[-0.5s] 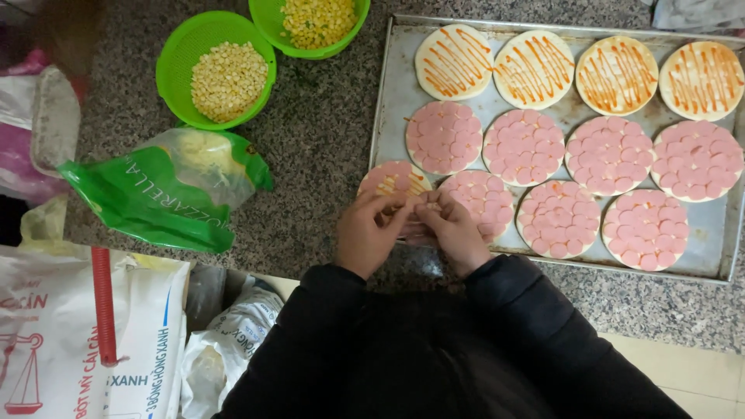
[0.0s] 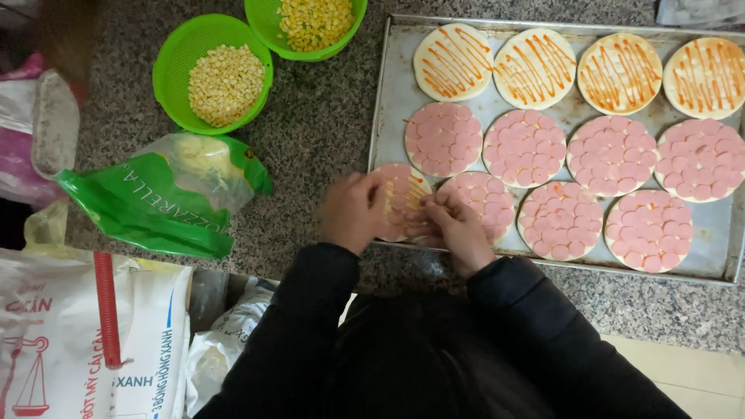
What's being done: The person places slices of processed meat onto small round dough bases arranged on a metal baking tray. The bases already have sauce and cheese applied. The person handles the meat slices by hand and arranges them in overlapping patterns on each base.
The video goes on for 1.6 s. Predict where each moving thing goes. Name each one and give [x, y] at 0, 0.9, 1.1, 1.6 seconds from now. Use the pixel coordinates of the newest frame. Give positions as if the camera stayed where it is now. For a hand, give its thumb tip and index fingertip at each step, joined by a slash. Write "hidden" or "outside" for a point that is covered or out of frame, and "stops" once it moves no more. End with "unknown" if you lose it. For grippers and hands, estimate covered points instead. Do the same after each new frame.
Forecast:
small stack of pink meat slices: [423, 219] [433, 217] [440, 222] [599, 247]
left hand: [386, 190]/[380, 187] [388, 189]/[381, 194] [423, 210]/[423, 205] [587, 303]/[613, 285]
right hand: [426, 203]/[421, 203] [439, 203]/[434, 206] [448, 207]/[442, 216] [634, 245]/[585, 237]

